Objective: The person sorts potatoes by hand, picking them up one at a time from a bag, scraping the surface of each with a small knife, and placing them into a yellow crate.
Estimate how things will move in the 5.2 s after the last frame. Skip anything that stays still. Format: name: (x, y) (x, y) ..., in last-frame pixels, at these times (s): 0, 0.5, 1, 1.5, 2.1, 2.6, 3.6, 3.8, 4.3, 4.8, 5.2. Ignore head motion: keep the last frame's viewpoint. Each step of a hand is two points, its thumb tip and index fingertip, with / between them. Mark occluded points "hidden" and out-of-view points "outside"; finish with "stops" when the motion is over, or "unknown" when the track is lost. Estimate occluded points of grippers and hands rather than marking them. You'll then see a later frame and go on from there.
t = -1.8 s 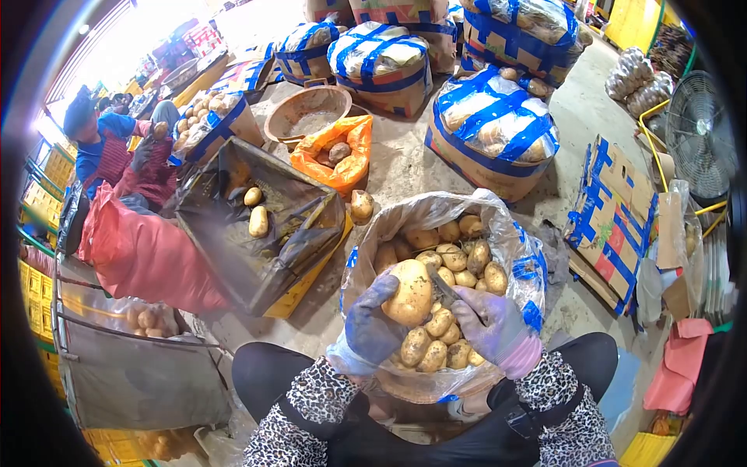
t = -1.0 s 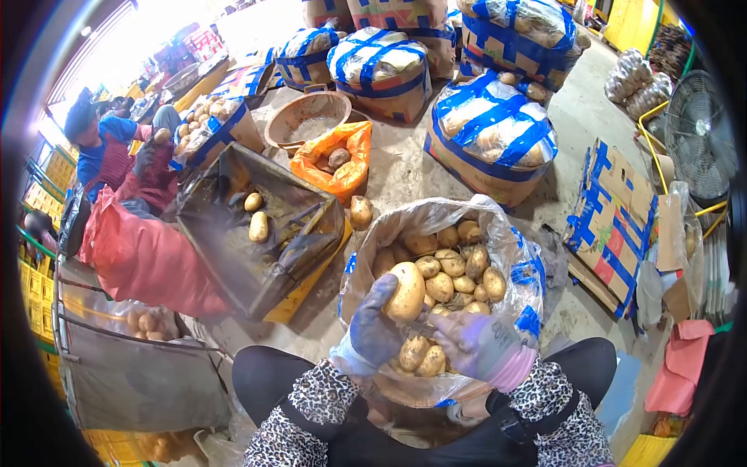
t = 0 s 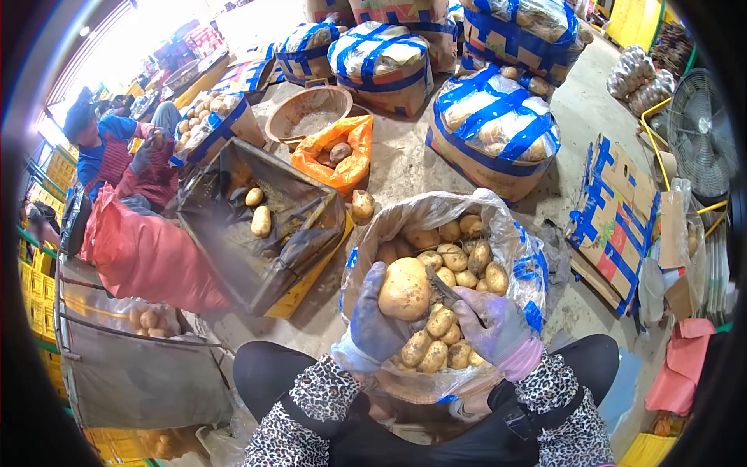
small knife: (441, 287) (424, 323) (431, 297) (434, 298) (444, 292) (450, 287) (480, 268) (497, 266) (485, 274) (431, 299) (422, 312)
large round potato: (405, 290) (404, 290) (406, 287) (408, 293) (410, 291) (408, 284) (286, 235) stops
dirt-speckled potato: hidden hidden hidden hidden hidden hidden hidden hidden (426, 314) (403, 315) (401, 307)
left hand: (383, 270)/(410, 264) (385, 271)/(407, 267) (389, 270)/(414, 268) (416, 299)/(422, 274) (429, 308)/(406, 275) (426, 308)/(404, 269) (405, 259)/(407, 239) (431, 271)/(434, 247) (419, 317)/(436, 285) (386, 322)/(406, 290) (401, 324)/(406, 316)
right hand: (458, 311)/(457, 291) (443, 327)/(440, 308) (444, 322)/(443, 301) (456, 318)/(452, 302) (460, 313)/(457, 297) (463, 309)/(460, 295) (495, 290)/(494, 271) (507, 286)/(509, 267) (493, 305)/(483, 296) (446, 319)/(440, 304) (443, 322)/(436, 302)

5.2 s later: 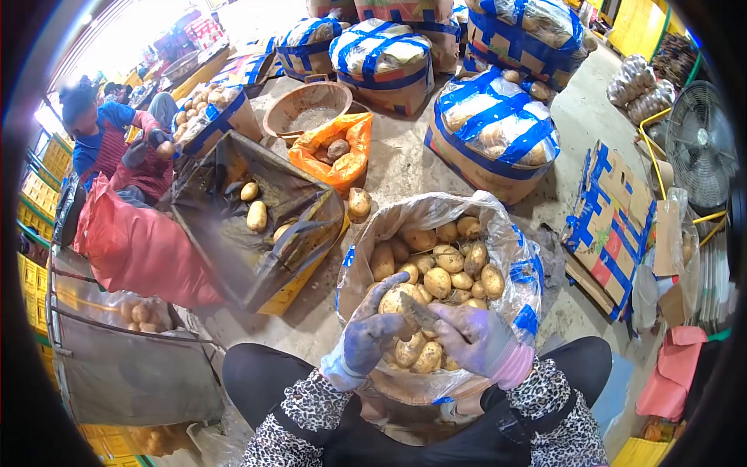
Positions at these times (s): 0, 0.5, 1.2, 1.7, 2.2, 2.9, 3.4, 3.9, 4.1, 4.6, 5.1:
small knife: (421, 314) (433, 307) (423, 334) (446, 294) (438, 305) (447, 296) (421, 314) (420, 304) (428, 307) (509, 281) (558, 269)
dirt-speckled potato: (400, 308) (403, 303) (399, 294) (399, 304) (404, 303) (408, 303) (381, 289) hidden hidden hidden hidden
left hand: (400, 326)/(406, 318) (381, 302)/(405, 273) (388, 294)/(402, 273) (416, 318)/(393, 282) (422, 325)/(394, 281) (412, 316)/(404, 272) (391, 300)/(367, 259) (263, 237)/(266, 234) (170, 164)/(172, 158) (456, 280)/(444, 261) (473, 206)/(461, 192)
right hand: (443, 324)/(436, 304) (449, 325)/(441, 308) (446, 332)/(440, 316) (460, 313)/(456, 297) (454, 328)/(451, 309) (461, 313)/(456, 302) (437, 327)/(434, 314) (434, 320)/(432, 307) (439, 320)/(438, 306) (517, 302)/(517, 283) (563, 292)/(561, 273)

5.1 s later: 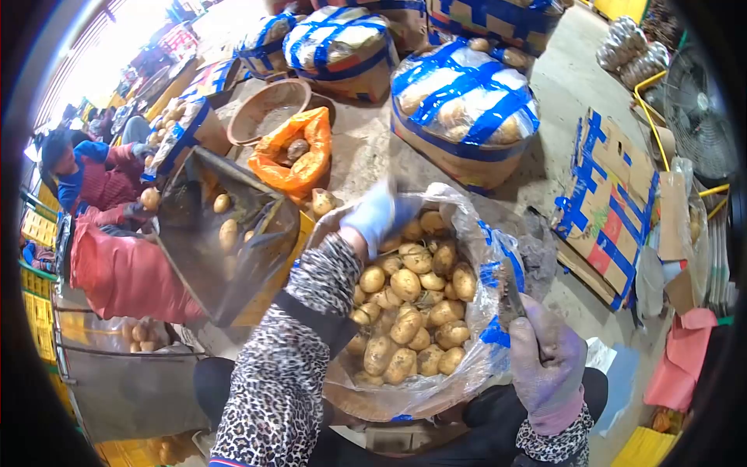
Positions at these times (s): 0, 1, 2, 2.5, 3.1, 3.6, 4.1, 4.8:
small knife: (510, 298) (384, 336) (355, 326) (325, 318) (378, 309) (443, 293) (549, 301) (385, 331)
very large round potato: hidden (327, 358) (320, 353) (287, 349) (85, 341) hidden hidden hidden
left hand: (419, 206)/(407, 190) (316, 380)/(336, 314) (342, 380)/(293, 310) (319, 373)/(250, 314) (71, 347)/(77, 317) (204, 336)/(211, 307) (419, 265)/(431, 248) (292, 351)/(343, 326)
right hand: (515, 329)/(515, 303) (396, 361)/(395, 341) (359, 351)/(360, 340) (325, 343)/(329, 336) (367, 330)/(372, 326) (408, 347)/(420, 320) (508, 328)/(509, 327) (366, 373)/(372, 343)

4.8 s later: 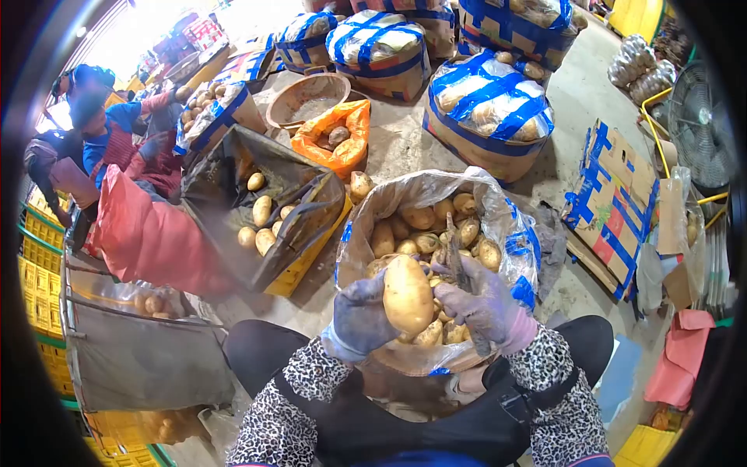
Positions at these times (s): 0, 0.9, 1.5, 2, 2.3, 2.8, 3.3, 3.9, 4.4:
small knife: (454, 255) (495, 243) (467, 250) (421, 262) (600, 185) (609, 217) (529, 248) (421, 257) (561, 222)
long pale potato: (407, 295) (397, 304) (400, 303) (388, 273) (261, 208) hidden hidden hidden hidden
smooth oval potato: hidden hidden hidden hidden hidden hidden (424, 280) (371, 274) hidden
left hand: (371, 276)/(410, 261) (376, 276)/(437, 267) (383, 260)/(438, 271) (351, 245)/(387, 243) (245, 195)/(267, 195) (418, 256)/(410, 239) (420, 314)/(419, 248) (349, 264)/(366, 246) (443, 282)/(431, 274)
right hand: (441, 288)/(438, 271) (478, 259)/(474, 249) (456, 283)/(458, 264) (414, 297)/(416, 278) (579, 196)/(582, 199) (602, 235)/(610, 213) (511, 265)/(516, 242) (416, 283)/(422, 269) (549, 240)/(561, 230)

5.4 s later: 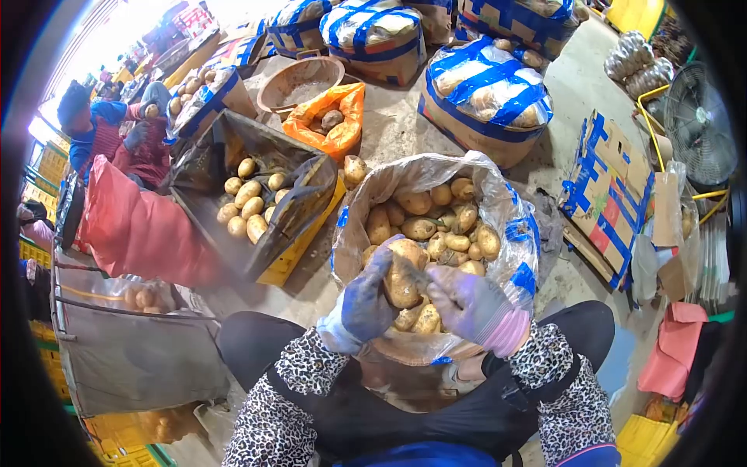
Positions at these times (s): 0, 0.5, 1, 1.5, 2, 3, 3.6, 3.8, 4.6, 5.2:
small knife: (411, 271) (441, 248) (506, 201) (559, 202) (543, 209) (469, 250) hidden hidden (579, 211) (407, 302)
oval tan potato: (404, 273) (400, 266) (272, 190) hidden hidden hidden hidden hidden hidden hidden
round blemished potato: hidden hidden hidden hidden (474, 280) (422, 279) hidden hidden hidden hidden
large oblong potato: hidden hidden hidden hidden hidden hidden hidden hidden (449, 266) (409, 271)
left hand: (406, 281)/(407, 242) (382, 244)/(418, 253) (270, 181)/(285, 180) (479, 279)/(470, 272) (481, 301)/(481, 260) (428, 286)/(440, 265) unknown
right hand: (435, 294)/(431, 268) (452, 263)/(450, 256) (512, 227)/(506, 221) (564, 226)/(566, 214) (545, 234)/(536, 235) (452, 278)/(451, 267) (515, 236)/(516, 218) (536, 219)/(540, 202) (567, 219)/(575, 208) (439, 308)/(434, 289)

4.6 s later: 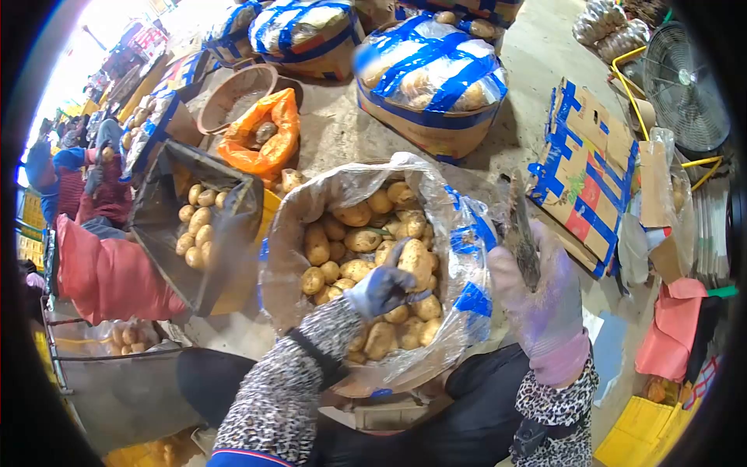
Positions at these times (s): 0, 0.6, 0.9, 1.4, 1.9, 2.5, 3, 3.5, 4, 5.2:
small knife: (522, 239) (308, 356) (313, 357) (374, 315) (347, 318) (474, 249) (520, 238) (329, 316) hidden hidden
large oblong potato: (414, 266) (369, 280) (371, 281) (395, 271) (397, 272) (199, 220) (199, 220) (199, 220) (199, 220) hidden
large muddy potato: hidden hidden hidden hidden hidden hidden (401, 231) (303, 341) (261, 322) hidden
left hand: (413, 284)/(417, 244) (275, 324)/(298, 288) (280, 317)/(307, 284) (320, 338)/(291, 283) (322, 361)/(299, 287) (243, 240)/(249, 232) (407, 234)/(407, 222) (274, 325)/(307, 306) (256, 347)/(273, 299) (89, 404)/(81, 379)
right hand: (499, 257)/(518, 231) (340, 364)/(334, 342) (338, 355)/(331, 331) (359, 294)/(348, 293) (323, 309)/(325, 282) (443, 252)/(446, 231) (491, 274)/(491, 250) (346, 340)/(344, 308) (345, 326)/(346, 298) (365, 299)/(367, 269)

